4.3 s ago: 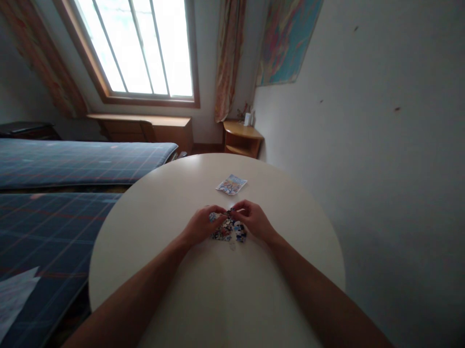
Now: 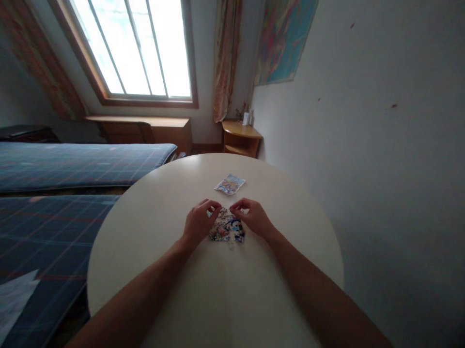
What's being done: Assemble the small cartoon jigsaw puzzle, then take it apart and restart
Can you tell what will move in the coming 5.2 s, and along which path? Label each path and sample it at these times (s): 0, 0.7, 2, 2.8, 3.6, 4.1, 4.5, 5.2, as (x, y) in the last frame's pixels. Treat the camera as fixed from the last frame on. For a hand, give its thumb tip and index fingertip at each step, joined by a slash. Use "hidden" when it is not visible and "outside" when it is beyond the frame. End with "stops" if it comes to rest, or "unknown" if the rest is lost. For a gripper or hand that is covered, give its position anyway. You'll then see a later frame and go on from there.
small cartoon jigsaw puzzle: (224, 228) (223, 229) (222, 230) (222, 240) (218, 241) stops
left hand: (219, 208)/(220, 209) (217, 215)/(220, 212) (219, 219)/(222, 208) (228, 222)/(228, 218) (226, 213)/(226, 215) stops
right hand: (231, 210)/(232, 209) (225, 219)/(223, 210) (235, 227)/(233, 216) (229, 222)/(232, 220) (230, 214)/(232, 212) (230, 212)/(231, 211) (231, 209)/(230, 208) (233, 214)/(230, 211)

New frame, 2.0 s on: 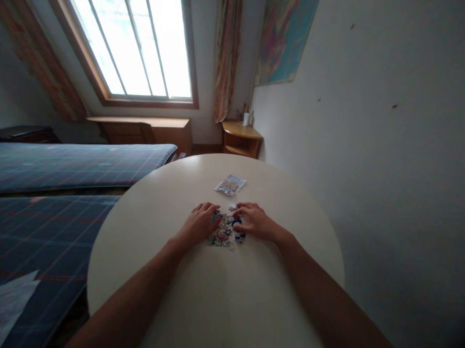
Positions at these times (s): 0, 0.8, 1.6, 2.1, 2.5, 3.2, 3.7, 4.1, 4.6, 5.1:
small cartoon jigsaw puzzle: (222, 231) (223, 241) (218, 242) stops
left hand: (219, 220)/(222, 209) (228, 223)/(229, 219) (226, 214)/(226, 215) (226, 214)/(225, 216) (226, 214)/(223, 218) (225, 213)/(225, 216) (226, 216)/(225, 213) (222, 214)/(225, 212) (219, 213)/(221, 212) (220, 212)/(220, 211)
right hand: (235, 228)/(233, 217) (229, 223)/(233, 221) (230, 215)/(232, 212) (230, 213)/(231, 212) (231, 210)/(230, 209) (233, 215)/(230, 211) (229, 213)/(229, 213) (237, 208)/(236, 208) (248, 207)/(246, 207) (253, 204)/(252, 203)

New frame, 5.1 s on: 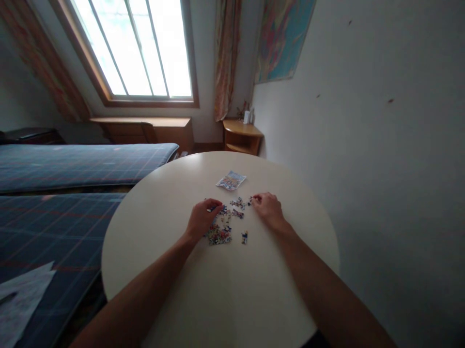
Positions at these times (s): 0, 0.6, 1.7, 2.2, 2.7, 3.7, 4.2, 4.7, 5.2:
left hand: (222, 207)/(222, 206) (227, 207)/(225, 205) (225, 204)/(222, 198) (222, 202)/(221, 206) (218, 202)/(220, 201) (225, 207)/(227, 207) (228, 207)/(230, 211) (227, 209)/(227, 214) (226, 212)/(227, 209)
right hand: (254, 199)/(253, 199) (232, 205)/(231, 204) (226, 205)/(225, 202) (232, 202)/(232, 201) (236, 214)/(238, 211) (231, 213)/(231, 208) (230, 214)/(229, 206) (230, 217)/(230, 208) (244, 241)/(239, 229)

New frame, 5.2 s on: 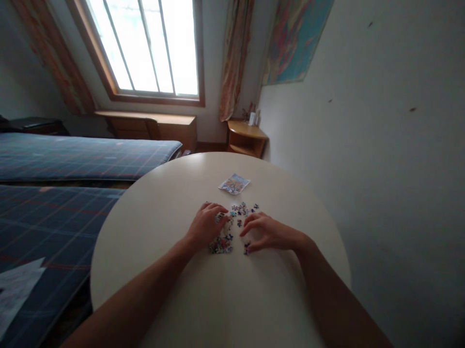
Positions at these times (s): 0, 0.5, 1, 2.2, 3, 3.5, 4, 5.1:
dark two-piece puzzle fragment: (246, 248) (243, 245) (242, 237) hidden hidden hidden hidden hidden
left hand: (227, 218)/(229, 214) (230, 230)/(229, 221) (239, 239)/(242, 237) (232, 225)/(233, 224) (231, 223)/(228, 221) (224, 218)/(226, 220) (218, 218)/(218, 219) (221, 220)/(222, 221)
right hand: (246, 250)/(240, 236) (244, 250)/(243, 242) (242, 243)/(242, 238) (243, 233)/(241, 228) (230, 224)/(229, 223) (241, 211)/(241, 212) (240, 214)/(239, 212) (234, 224)/(235, 222)

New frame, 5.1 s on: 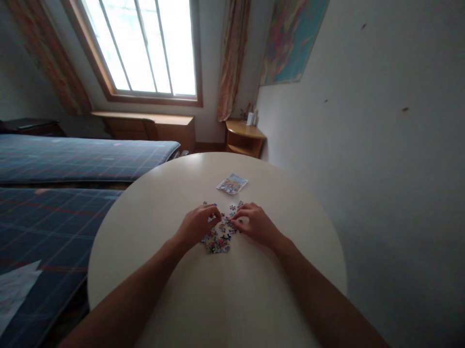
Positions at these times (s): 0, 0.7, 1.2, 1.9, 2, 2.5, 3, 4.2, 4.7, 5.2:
small cartoon jigsaw puzzle: (217, 243) (222, 236) (224, 235) (219, 233) stops
left hand: (219, 220)/(220, 221) (226, 233)/(225, 229) (225, 218)/(223, 223) (219, 214)/(220, 212) (223, 219)/(223, 217) (226, 238)/(227, 234) (228, 238)/(228, 235) (232, 231)/(232, 230) (215, 216)/(215, 215) (219, 235)/(215, 226)
right hand: (232, 224)/(233, 222) (228, 227)/(229, 225) (229, 221)/(228, 218) (230, 240)/(228, 232) (230, 238)/(229, 234) (233, 224)/(232, 221) (235, 221)/(236, 216) (252, 227)/(253, 224) (244, 228)/(244, 228) (247, 224)/(242, 225)

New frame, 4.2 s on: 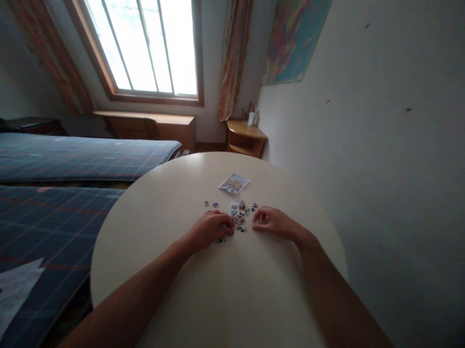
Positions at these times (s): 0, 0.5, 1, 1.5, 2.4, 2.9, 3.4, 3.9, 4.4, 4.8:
left hand: (233, 230)/(234, 229) (216, 215)/(217, 214) (220, 234)/(216, 225) (221, 227)/(219, 225) (227, 216)/(224, 221) (227, 216)/(225, 217) (224, 217)/(222, 219) (222, 240)/(221, 229) (225, 232)/(222, 231) (228, 222)/(225, 222)
right hand: (253, 227)/(254, 223) (245, 227)/(246, 227) (249, 224)/(244, 224) (226, 230)/(226, 227) (228, 226)/(226, 213) (233, 218)/(231, 214) (248, 212)/(244, 210) (249, 212)/(248, 210) (226, 239)/(227, 237) (229, 229)/(229, 228)

